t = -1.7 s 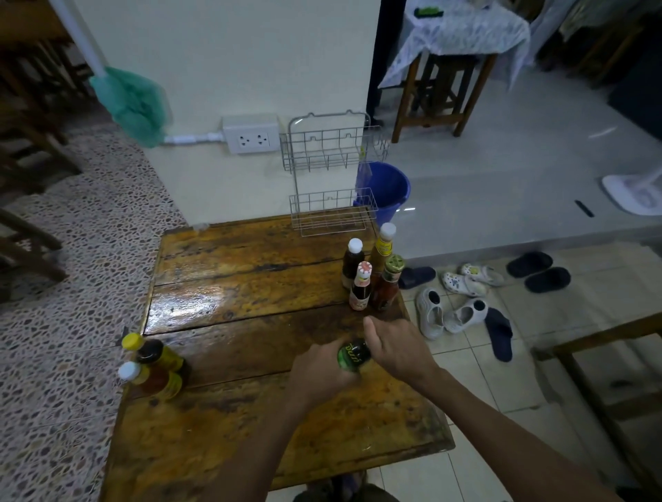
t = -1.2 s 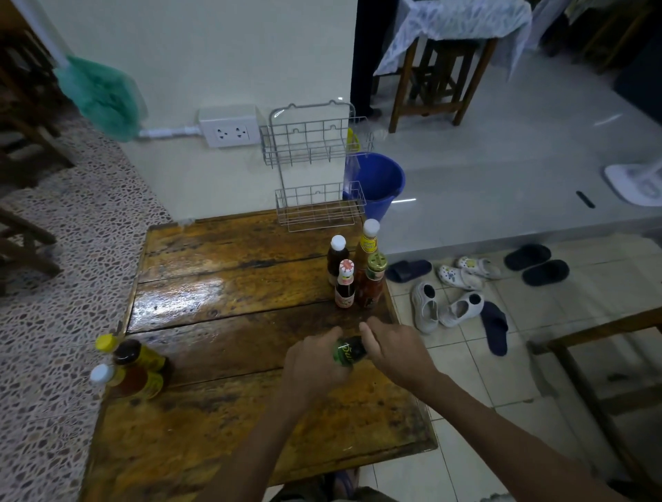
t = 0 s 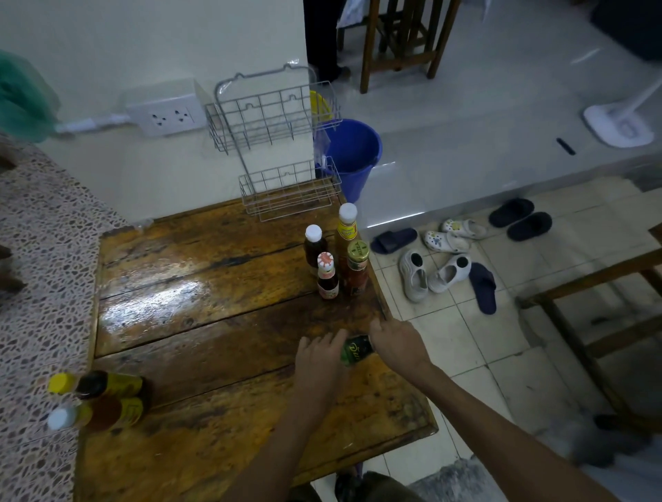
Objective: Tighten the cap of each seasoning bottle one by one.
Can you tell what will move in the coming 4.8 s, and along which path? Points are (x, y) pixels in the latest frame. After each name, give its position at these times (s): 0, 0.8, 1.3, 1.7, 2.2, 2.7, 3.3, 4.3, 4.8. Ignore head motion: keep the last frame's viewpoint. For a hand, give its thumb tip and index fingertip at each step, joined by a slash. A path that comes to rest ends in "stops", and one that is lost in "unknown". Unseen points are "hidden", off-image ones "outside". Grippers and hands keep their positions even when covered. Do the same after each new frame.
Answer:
small green-capped sauce bottle: (357, 349) (350, 335) (335, 314) (334, 306) stops
small orange chili sauce bottle with white cap: (101, 414) (101, 414) (101, 414) (101, 414) (101, 414) (101, 414) (109, 434) (272, 366) (312, 377)
left hand: (352, 366)/(347, 342) (356, 351)/(348, 333) (340, 319)/(332, 305) (340, 310)/(333, 304) (304, 332)/(283, 318) (144, 437)/(122, 444) (127, 423)/(120, 412) (290, 386)/(271, 364) (327, 401)/(316, 373)
right hand: (390, 364)/(387, 345) (353, 329)/(365, 324) (330, 317)/(338, 299) (331, 307)/(340, 289) (304, 329)/(309, 302) (116, 418)/(106, 390) (75, 441)/(75, 431) (272, 336)/(300, 351) (315, 355)/(340, 361)

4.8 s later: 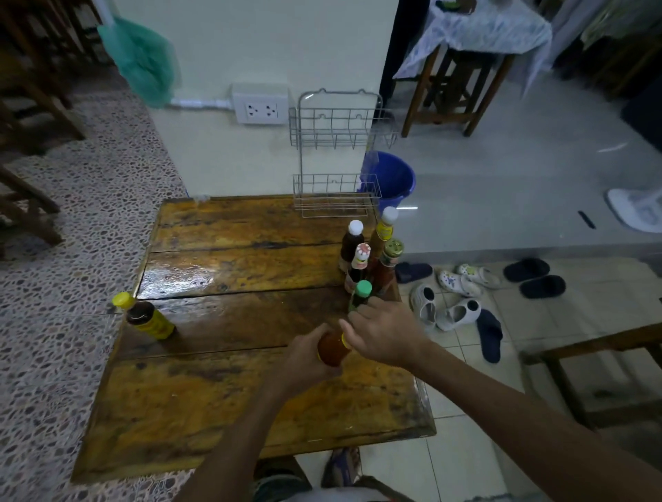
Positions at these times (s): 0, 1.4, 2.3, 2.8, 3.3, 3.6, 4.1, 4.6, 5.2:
small orange chili sauce bottle with white cap: (334, 347) (386, 311) (391, 297) stops
small dark sauce bottle with yellow cap: (146, 317) (146, 317) (146, 317) (146, 317) (186, 303) (220, 291) (242, 300) (257, 314) (262, 314)
left hand: (345, 370)/(338, 344) (394, 321)/(383, 313) (317, 329)/(310, 325) (166, 334)/(132, 329) (201, 310)/(193, 303) (229, 303)/(229, 284) (242, 310)/(241, 299) (256, 326)/(257, 312) (262, 325)/(262, 313)
right hand: (347, 319)/(365, 332) (393, 304)/(399, 290) (330, 285)/(338, 259) (135, 311)/(136, 282) (162, 272)/(178, 272) (209, 260)/(231, 266) (235, 274)/(260, 285) (268, 294)/(278, 308) (270, 290)/(283, 309)

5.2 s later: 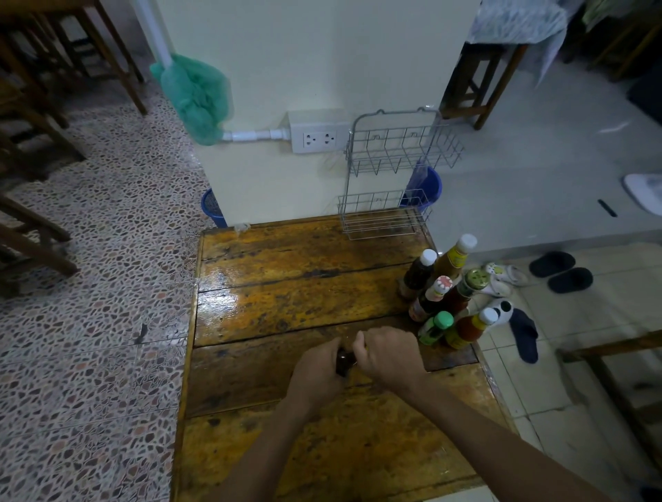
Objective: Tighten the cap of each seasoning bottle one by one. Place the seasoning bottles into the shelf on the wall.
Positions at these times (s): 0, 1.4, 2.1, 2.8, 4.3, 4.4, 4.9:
small dark sauce bottle with yellow cap: (344, 360) (394, 280) (390, 279) (400, 280) stops
tall tan sauce bottle with yellow neck label: (453, 259) (453, 259) (453, 259) (453, 259) (366, 98) (366, 101) (368, 104)
left hand: (347, 373)/(344, 360) (395, 281)/(398, 277) (394, 278)/(393, 281) (430, 243)/(415, 215) (374, 53)/(365, 32) (374, 55)/(366, 35) (374, 70)/(371, 40)
right hand: (358, 338)/(374, 359) (390, 289)/(393, 253) (380, 300)/(390, 257) (496, 251)/(508, 223) (359, 125)/(369, 108) (358, 128)/(368, 114) (357, 133)/(371, 115)

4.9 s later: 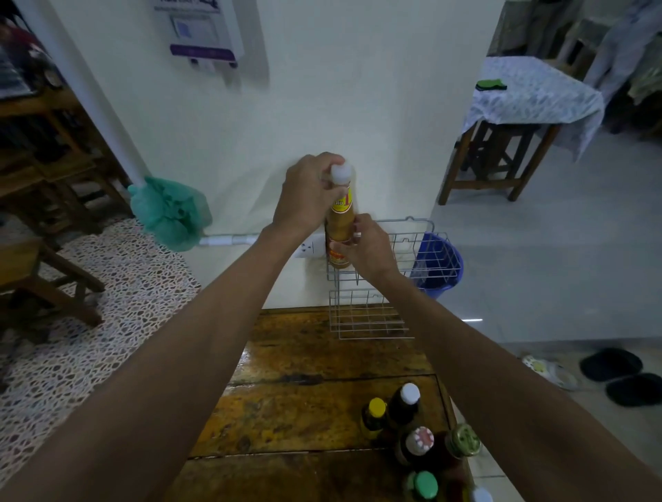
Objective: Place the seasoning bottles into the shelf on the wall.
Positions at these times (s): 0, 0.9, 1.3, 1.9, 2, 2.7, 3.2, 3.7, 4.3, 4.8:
small dark sauce bottle with yellow cap: (373, 416) (373, 416) (373, 416) (373, 416) (373, 416) (373, 416) (373, 416) (373, 416) (374, 418) (353, 337)
tall red sauce bottle with gold cap: (453, 445) (458, 444) (491, 387) (418, 189) (400, 193) (371, 224) (370, 229) (369, 221) stops
small dark sauce bottle with white cap: (402, 406) (402, 406) (402, 406) (402, 406) (402, 406) (402, 406) (402, 406) (402, 406) (404, 405) (391, 344)
left hand: (341, 194)/(339, 166) (483, 458)/(488, 431) (521, 343)/(509, 335) (446, 128)/(452, 108) (422, 140)/(421, 116) (399, 183)/(388, 174) (382, 200)/(387, 171) (388, 287)/(380, 253) (384, 434)/(371, 400) (367, 349)/(357, 329)
right hand: (331, 246)/(349, 227) (477, 473)/(458, 434) (496, 427)/(488, 377) (405, 233)/(418, 196) (384, 233)/(407, 200) (362, 251)/(379, 222) (361, 255)/(378, 226) (409, 319)/(412, 286) (409, 421)/(399, 386) (391, 358)/(389, 335)

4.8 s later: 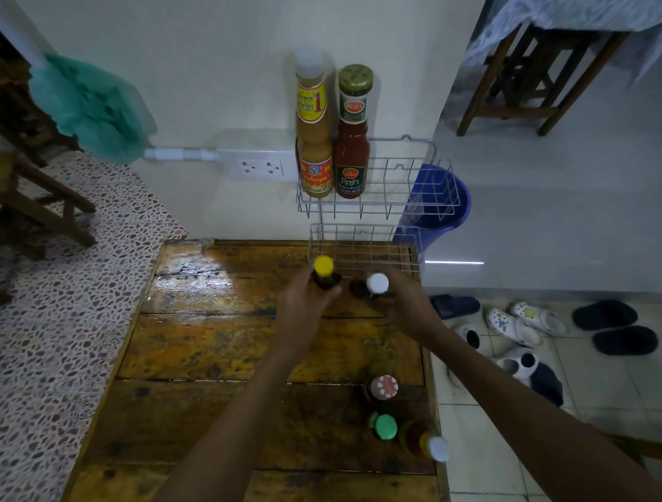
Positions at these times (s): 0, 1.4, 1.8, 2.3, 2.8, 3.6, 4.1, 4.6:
small orange chili sauce bottle with white cap: (422, 441) (422, 441) (422, 441) (422, 441) (421, 439) (420, 367) (395, 248) (385, 233)
small dark sauce bottle with yellow cap: (325, 276) (318, 227) stops
small dark sauce bottle with white cap: (368, 287) (341, 226) stops
small dark sauce bottle with red-and-white cap: (380, 389) (380, 389) (380, 389) (380, 389) (380, 388) (370, 326) (363, 247) (364, 230)
left hand: (340, 291)/(330, 267) (319, 237)/(317, 213) (318, 233)/(310, 211) (313, 275)/(300, 249) (363, 403)/(370, 364) (376, 349)/(372, 319) (372, 257)/(364, 230) (372, 247)/(356, 225)
right hand: (367, 301)/(368, 277) (341, 241)/(346, 216) (338, 241)/(347, 216) (359, 262)/(368, 239) (429, 445)/(420, 401) (410, 388)/(415, 356) (389, 259)/(397, 237) (377, 250)/(390, 237)

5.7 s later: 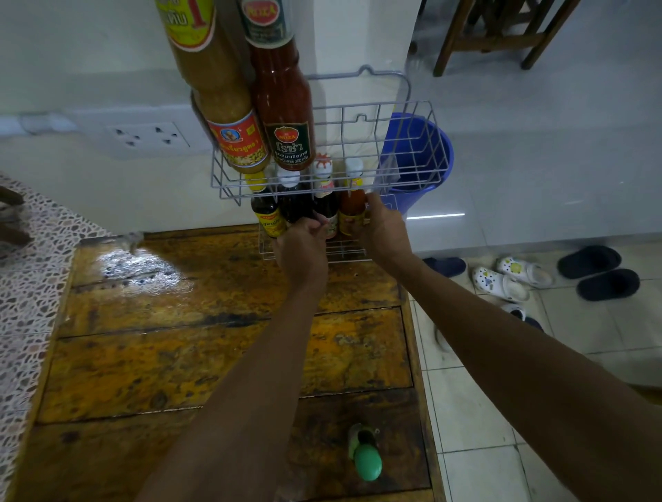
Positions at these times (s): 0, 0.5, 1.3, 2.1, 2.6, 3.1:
small green-capped sauce bottle: (363, 450) (363, 450) (360, 443) (379, 209) stops
left hand: (326, 225)/(322, 229) (333, 245)/(322, 227) (332, 451)/(316, 402) (363, 279)/(335, 237) (357, 281)/(335, 239) (352, 282)/(335, 239)
right hand: (346, 224)/(363, 202) (349, 233)/(362, 207) (350, 467)/(364, 418) (373, 216)/(383, 201) (371, 212)/(381, 196) (371, 218)/(383, 199)

